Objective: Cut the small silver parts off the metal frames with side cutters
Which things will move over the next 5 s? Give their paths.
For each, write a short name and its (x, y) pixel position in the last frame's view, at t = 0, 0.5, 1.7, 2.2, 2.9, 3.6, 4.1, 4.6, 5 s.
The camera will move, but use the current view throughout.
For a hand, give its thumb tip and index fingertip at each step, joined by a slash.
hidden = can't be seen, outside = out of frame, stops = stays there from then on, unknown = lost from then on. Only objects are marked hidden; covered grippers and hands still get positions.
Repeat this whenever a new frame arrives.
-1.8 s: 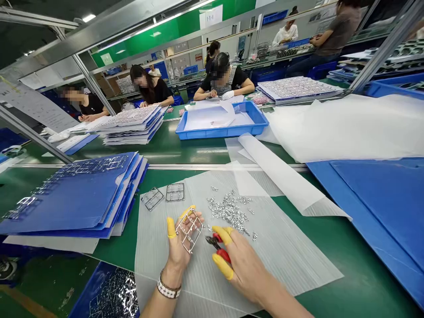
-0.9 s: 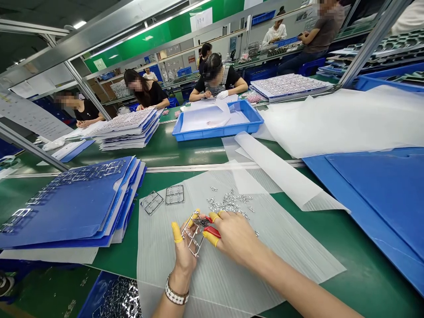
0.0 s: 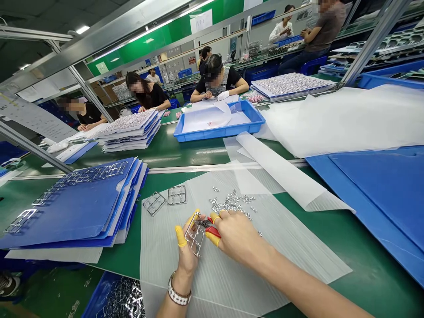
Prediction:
red-handled side cutters: (209, 226) (211, 225) (208, 223) (211, 224) (212, 224) (204, 236) (210, 232) (207, 239) (207, 238)
left hand: (177, 224)/(198, 213) (175, 216)/(196, 208) (183, 218)/(199, 211) (182, 219)/(203, 213) (175, 219)/(197, 211) (176, 219)/(198, 212) (171, 217)/(195, 209) stops
right hand: (209, 229)/(217, 226) (212, 228)/(218, 222) (210, 228)/(217, 222) (211, 228)/(219, 224) (211, 227)/(216, 221) (202, 237)/(208, 229) (209, 238)/(213, 228) (208, 244)/(214, 236) (208, 243)/(215, 237)

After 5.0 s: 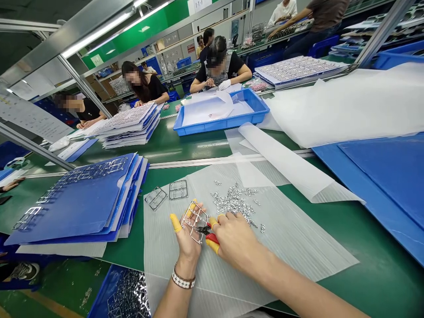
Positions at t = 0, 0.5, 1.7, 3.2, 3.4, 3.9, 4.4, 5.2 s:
red-handled side cutters: (209, 232) (213, 223) (221, 207) (207, 230) (207, 230) (206, 229) (207, 219) (213, 227)
left hand: (173, 211)/(195, 202) (168, 212)/(193, 201) (203, 243)/(193, 205) (176, 215)/(197, 204) (176, 215)/(197, 203) (175, 216)/(196, 203) (173, 216)/(196, 204) (166, 213)/(190, 203)
right hand: (210, 237)/(217, 231) (214, 229)/(219, 222) (212, 213)/(214, 216) (205, 235)/(207, 220) (205, 234)/(206, 219) (206, 232)/(209, 221) (206, 223)/(213, 217) (214, 230)/(219, 222)

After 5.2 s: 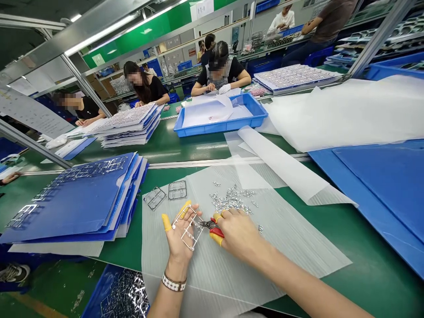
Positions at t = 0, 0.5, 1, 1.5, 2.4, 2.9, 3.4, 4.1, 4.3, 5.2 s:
red-handled side cutters: (212, 227) (209, 226) (208, 226) (206, 235) (209, 232) (234, 231) (222, 229) (209, 236) (211, 240) (210, 247)
right hand: (213, 230)/(218, 223) (211, 230)/(216, 224) (211, 229)/(216, 224) (207, 239)/(212, 229) (211, 235)/(214, 228) (235, 235)/(230, 230) (223, 234)/(218, 225) (220, 237)/(211, 232) (220, 240)/(210, 236) (220, 241)/(212, 242)

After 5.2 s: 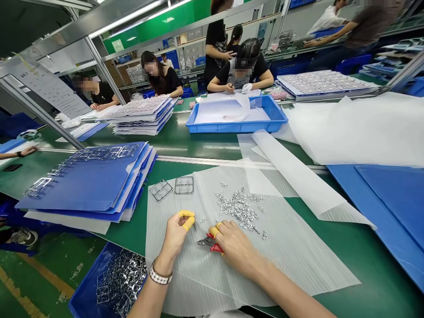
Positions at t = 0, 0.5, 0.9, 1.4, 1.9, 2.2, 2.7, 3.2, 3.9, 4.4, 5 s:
red-handled side cutters: (211, 243) (219, 240) (221, 252) (227, 245) (237, 220) (237, 218) (235, 209) (238, 207) (202, 215) (199, 216) (204, 215)
small silver part: (195, 223) (206, 222) (211, 225) (218, 223) (218, 216) (217, 215) (220, 217) (226, 225) hidden hidden hidden
left hand: (195, 218)/(193, 215) (206, 218)/(203, 220) (212, 225)/(209, 220) (219, 224)/(215, 219) (218, 217)/(213, 212) (218, 216)/(213, 212) (221, 218)/(217, 215) (226, 225)/(225, 220) (194, 227)/(195, 223) (189, 224)/(191, 225) (186, 221)/(185, 218)
right hand: (222, 239)/(214, 239) (228, 241)/(213, 232) (225, 238)/(214, 232) (230, 238)/(221, 224) (228, 221)/(228, 211) (228, 220)/(228, 212) (226, 212)/(226, 209) (229, 213)/(229, 210) (204, 219)/(204, 215) (202, 220)/(204, 215) (214, 221)/(207, 217)

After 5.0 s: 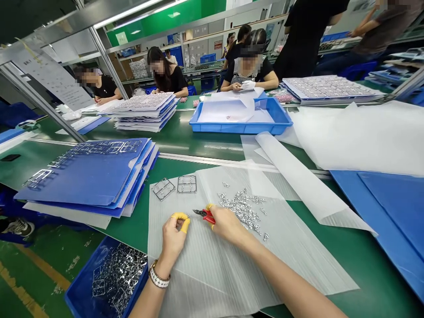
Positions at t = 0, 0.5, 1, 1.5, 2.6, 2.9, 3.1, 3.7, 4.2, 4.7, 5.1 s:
red-handled side cutters: (205, 215) (224, 210) (238, 212) (233, 214) (250, 217) (274, 221) (281, 227) (282, 228) (250, 211) (228, 204) (201, 235)
silver metal frame: (187, 185) (187, 185) (187, 185) (187, 185) (187, 185) (187, 185) (187, 185) (188, 184) (186, 182) (205, 201) (197, 208)
small silver part: (189, 219) (214, 215) (224, 214) (221, 215) (224, 214) hidden hidden hidden hidden hidden hidden
left hand: (188, 220)/(187, 216) (213, 216)/(211, 214) (224, 216)/(218, 213) (220, 214)/(214, 211) (224, 213)/(221, 208) (198, 222)/(198, 207) (180, 226)/(183, 209) (184, 192)/(186, 192) (181, 191)/(186, 195) (201, 217)/(206, 217) (194, 202)/(189, 189)
right hand: (215, 221)/(209, 216) (219, 215)/(216, 206) (228, 216)/(227, 206) (224, 215)/(224, 204) (243, 217)/(240, 210) (273, 222)/(269, 212) (286, 229)/(283, 222) (277, 230)/(276, 219) (243, 211)/(241, 204) (217, 203)/(218, 202) (210, 229)/(200, 225)

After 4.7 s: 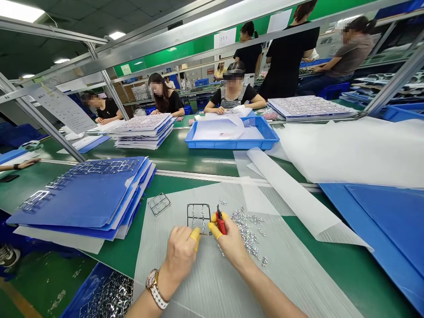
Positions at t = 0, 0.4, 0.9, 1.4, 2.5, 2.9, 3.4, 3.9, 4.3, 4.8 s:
red-handled side cutters: (220, 222) (194, 257) (208, 240) (206, 242) (209, 234) (208, 232) (214, 236) (210, 238) (209, 238) (201, 247)
silver metal frame: (199, 219) (190, 228) (195, 237) (197, 240) (196, 239) (197, 240) (193, 237) (195, 237) (192, 235) (191, 235)
left hand: (194, 237)/(200, 237) (186, 221)/(182, 207) (174, 219)/(198, 213) (180, 221)/(200, 215) (176, 222)/(198, 216) (177, 222)/(199, 217) (170, 219)/(194, 214) (172, 220)/(195, 214) (170, 219)/(193, 213) (169, 218)/(191, 213)
right hand: (209, 221)/(211, 220) (203, 250)/(192, 245) (211, 243)/(210, 234) (206, 245)/(209, 235) (208, 238)/(214, 234) (208, 234)/(215, 233) (213, 238)/(219, 233) (211, 242)/(217, 237) (210, 240)/(216, 239) (202, 251)/(208, 243)

